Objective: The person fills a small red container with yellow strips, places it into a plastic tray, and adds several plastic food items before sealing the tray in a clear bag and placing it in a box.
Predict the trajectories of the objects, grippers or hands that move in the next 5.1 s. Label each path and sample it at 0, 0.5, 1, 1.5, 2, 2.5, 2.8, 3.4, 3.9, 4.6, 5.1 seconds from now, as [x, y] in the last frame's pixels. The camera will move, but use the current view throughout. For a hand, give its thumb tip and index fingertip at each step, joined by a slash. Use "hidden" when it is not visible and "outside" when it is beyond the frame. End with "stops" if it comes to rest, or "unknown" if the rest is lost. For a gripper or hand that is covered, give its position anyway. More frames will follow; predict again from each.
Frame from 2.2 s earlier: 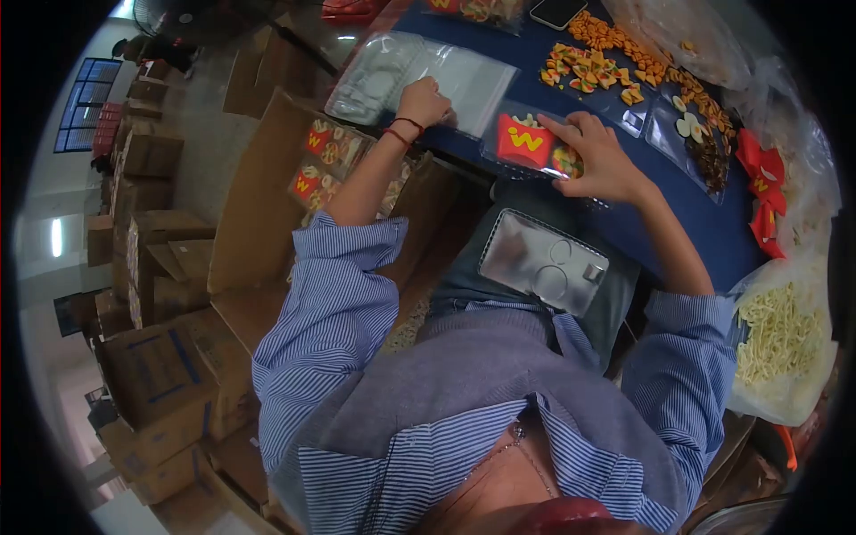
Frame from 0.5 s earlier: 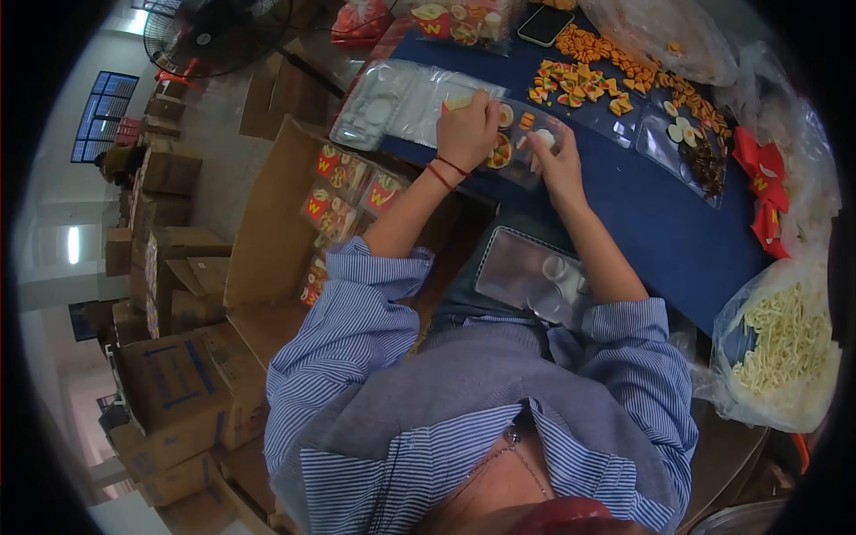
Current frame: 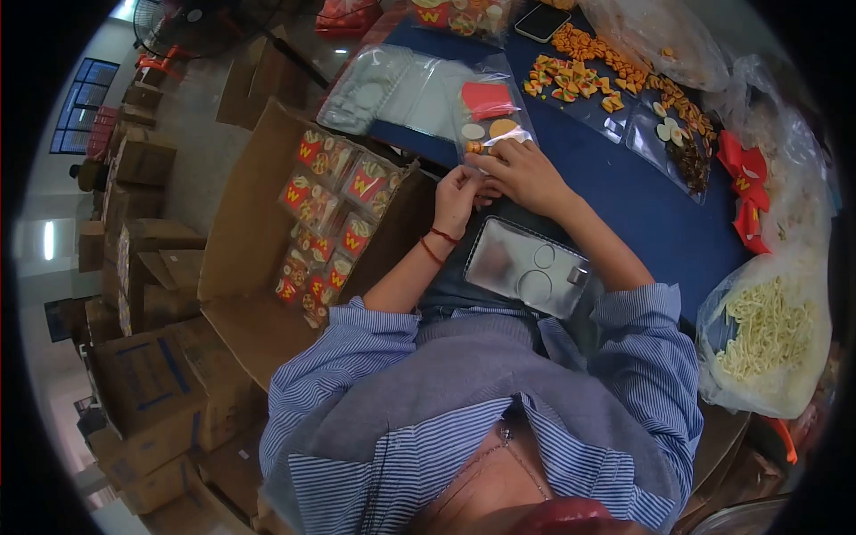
plastic tray filled with toy food: [492, 120] [485, 117] [487, 125] [497, 128] [495, 128] [496, 130] [495, 129] [498, 110] [481, 109] [446, 9] [443, 18]
clear plastic bag: [491, 115] [488, 125] [492, 132] [501, 135] [496, 128] [498, 132] [496, 128] [499, 110] [484, 107] [446, 9] [444, 19]
left hand: [477, 168]/[482, 175] [467, 187]/[474, 196] [467, 188]/[473, 205] [495, 169]/[486, 159] [477, 200]/[485, 188] [481, 193]/[477, 191] [472, 177]/[469, 190] [471, 164]/[484, 175] [460, 126]/[472, 127] [398, 61]/[385, 53] [366, 114]/[365, 114]
right hand: [495, 177]/[474, 154] [489, 180]/[484, 172] [478, 193]/[476, 192] [650, 377]/[653, 369] [535, 210]/[525, 175] [550, 229]/[543, 211] [495, 219]/[491, 179] [504, 176]/[497, 144] [518, 142]/[518, 125] [460, 45]/[460, 28] [450, 59]/[443, 48]

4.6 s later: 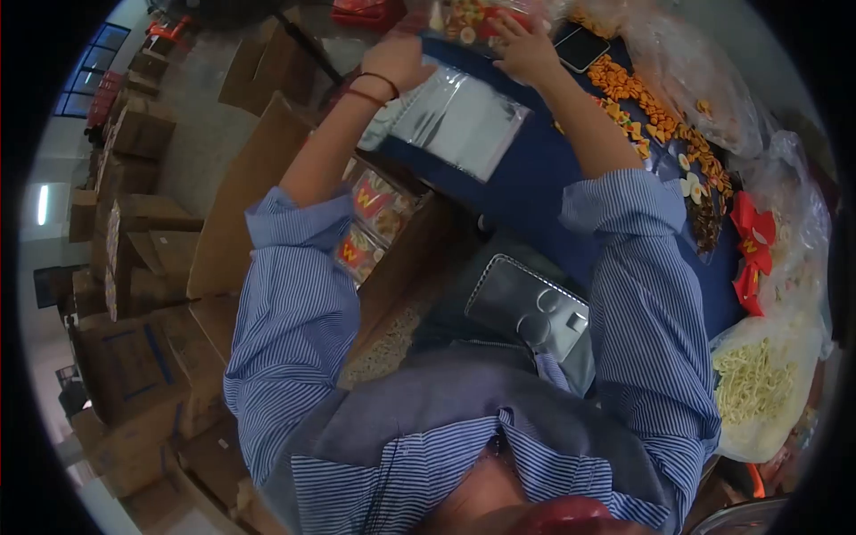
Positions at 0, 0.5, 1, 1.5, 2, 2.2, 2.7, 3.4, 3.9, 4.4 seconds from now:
clear molded plastic tray: hidden hidden hidden [394, 77] [635, 178] [647, 206] [603, 226] [575, 210] stops
clear molded plastic tray: hidden hidden hidden [398, 77] [619, 160] [631, 185] [589, 228] [647, 270] stops
toy egg half: hidden hidden hidden hidden hidden hidden hidden hidden [683, 171] [675, 260]
left hand: [423, 75]/[409, 62] [380, 129]/[379, 127] [363, 114]/[357, 111] [365, 102]/[356, 99] [634, 264]/[634, 251] [661, 281]/[655, 272] [624, 303]/[619, 309] [561, 249]/[571, 253] [576, 250]/[579, 272] [707, 197]/[709, 192]
right hand: [494, 66]/[495, 46] [481, 82]/[474, 66] [405, 132]/[388, 115] [400, 124]/[403, 83] [701, 257]/[651, 212] [679, 274]/[657, 249] [629, 294]/[632, 268] [644, 323]/[663, 298] [695, 203]/[696, 197] [692, 278]/[697, 274]

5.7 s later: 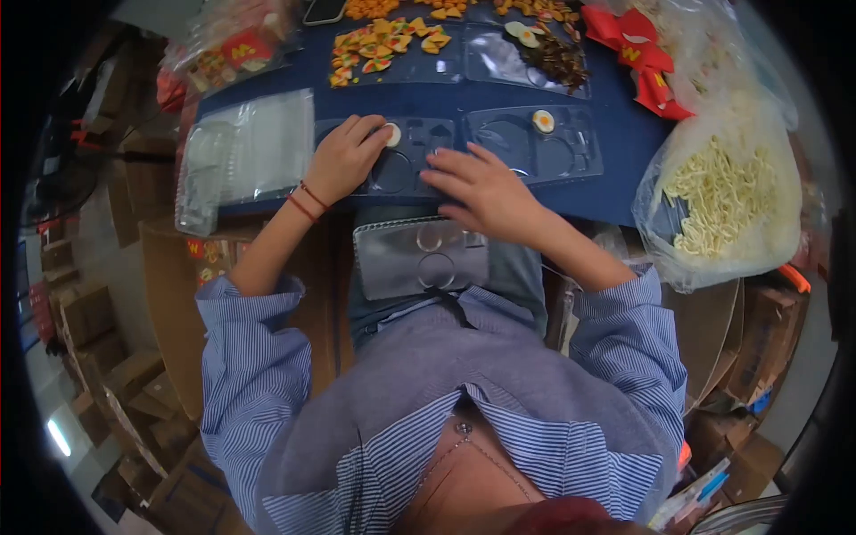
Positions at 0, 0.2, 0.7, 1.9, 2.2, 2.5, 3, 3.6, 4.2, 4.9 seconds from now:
toy egg half: [391, 134] [407, 131] stops
small dark brown toy food piece: hidden hidden [572, 81] [599, 171] [604, 172] [600, 173] [592, 174] stops
small dark brown toy food piece: hidden hidden hidden hidden hidden hidden hidden [556, 85] [556, 88] [519, 99]
left hand: [381, 144]/[389, 132] [398, 139]/[407, 127] [529, 58]/[537, 52] [578, 186]/[600, 170] [576, 186]/[599, 173] [580, 190]/[598, 177] [563, 90]/[561, 83] [558, 75]/[554, 74] [549, 79]/[548, 80] [511, 94]/[513, 93]
right hand: [450, 206]/[437, 173] [551, 89]/[555, 82] [575, 79]/[579, 74] [602, 177]/[608, 175] [617, 186]/[614, 177] [602, 108]/[600, 103] [586, 83]/[588, 78] [651, 125]/[639, 117] [609, 124]/[604, 117] [528, 103]/[525, 96]

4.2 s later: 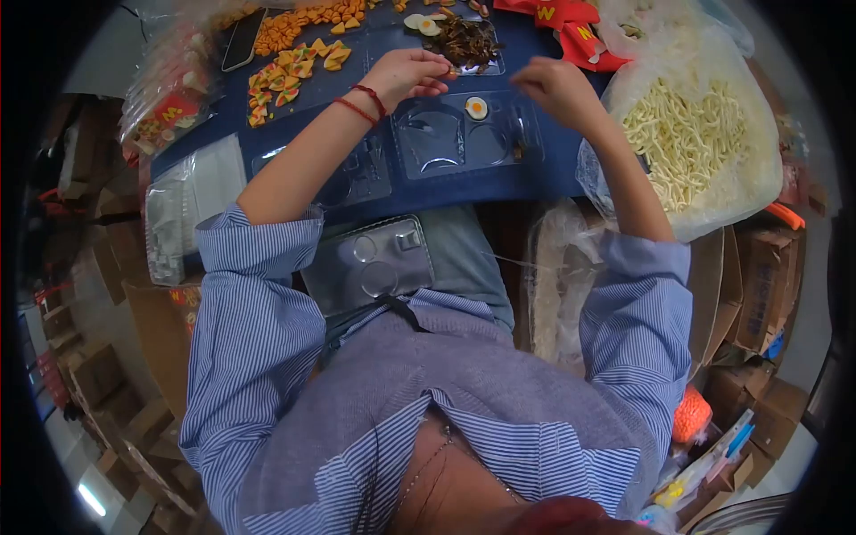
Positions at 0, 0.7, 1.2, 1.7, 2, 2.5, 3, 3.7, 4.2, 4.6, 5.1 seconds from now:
small dark brown toy food piece: [451, 71] [408, 93] [363, 172] [358, 184] [358, 185] hidden hidden hidden [366, 180] stops
left hand: [445, 64]/[448, 65] [398, 93]/[404, 90] [341, 178]/[341, 162] [341, 205]/[345, 192] [339, 209]/[347, 196] [360, 210]/[368, 186] [384, 160]/[395, 137] [398, 140]/[398, 123] [467, 151]/[474, 140] [434, 162]/[436, 155] [452, 159]/[447, 126]
right hand: [525, 93]/[519, 86] [417, 96]/[414, 90] [363, 184]/[360, 170] [367, 202]/[358, 192] [376, 208]/[361, 195] [640, 117]/[636, 101] [612, 33]/[611, 32] [614, 19]/[611, 22] [620, 38]/[614, 27] [625, 23]/[625, 21] [456, 142]/[448, 136]

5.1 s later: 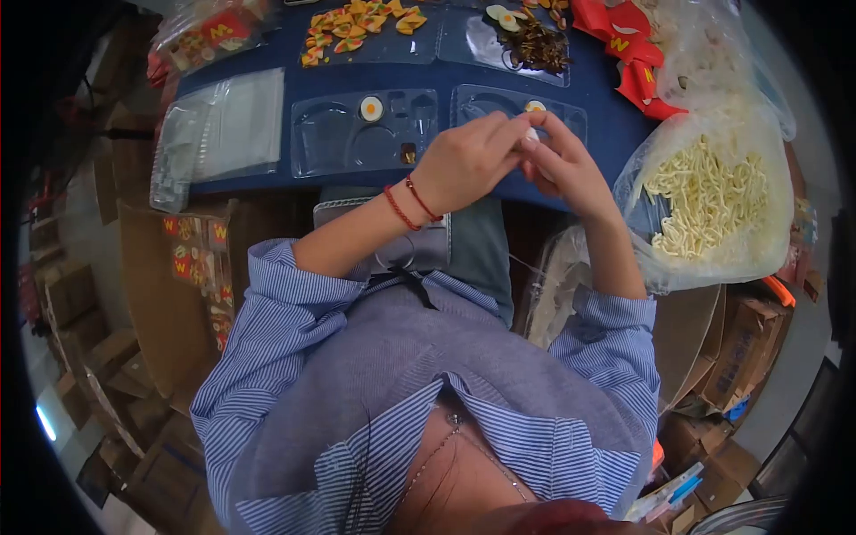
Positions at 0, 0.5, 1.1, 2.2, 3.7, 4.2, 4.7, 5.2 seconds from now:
pale green toy vegetable: [530, 135] [421, 111] stops
tiny toy hot dog: hidden hidden hidden [451, 48] [404, 117] stops
orange striped toy sausage: hidden hidden hidden hidden hidden outside [378, 14] [307, 96]
left hand: [515, 154]/[521, 121] [431, 114]/[413, 105] [464, 23]/[457, 12] [444, 40]/[449, 38] outside outside [373, 19]/[367, 9] [302, 99]/[298, 89]
right hand: [526, 139]/[514, 131] [576, 122]/[588, 100] [545, 6]/outside [583, 134]/[588, 131] outside outside [381, 5]/[370, 16] outside

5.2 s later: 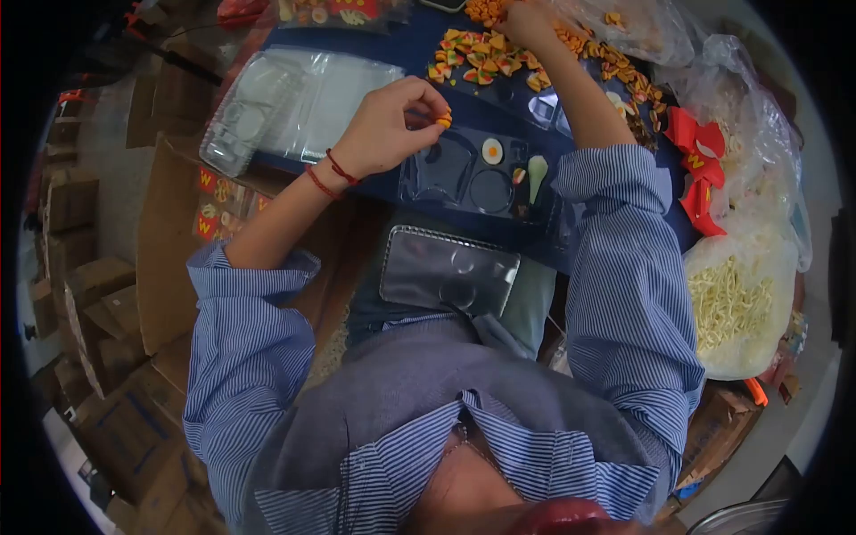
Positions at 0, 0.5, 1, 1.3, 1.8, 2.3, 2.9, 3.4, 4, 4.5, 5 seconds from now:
orange striped toy sausage: [444, 122] [519, 155] stops
orange striped toy sausage: hidden hidden [610, 233] [618, 252] [619, 257] [645, 225] [629, 215] stops
toy pizza slice: hidden hidden hidden hidden hidden hidden hidden [498, 66] [473, 85] [425, 188] [442, 172]
toy pizza slice: hidden hidden hidden hidden hidden hidden hidden hidden [551, 74] [527, 87] [488, 193]
left hand: [445, 126]/[444, 113] [519, 159]/[523, 148] [586, 251]/[594, 235] [606, 263]/[616, 246] [609, 242]/[619, 250] [605, 272]/[625, 245] [579, 258]/[606, 238] [485, 74]/[485, 63] [468, 85]/[480, 77] [428, 183]/[435, 177] [447, 185]/[441, 173]
right hand: [506, 25]/[508, 19] [582, 74]/[582, 65] [616, 240]/[620, 227] [626, 259]/[628, 248] [620, 270]/[632, 265] [646, 232]/[655, 227] [649, 217]/[656, 216] [551, 82]/[547, 73] [553, 74]/[549, 66] [535, 88]/[534, 76] [495, 192]/[504, 186]

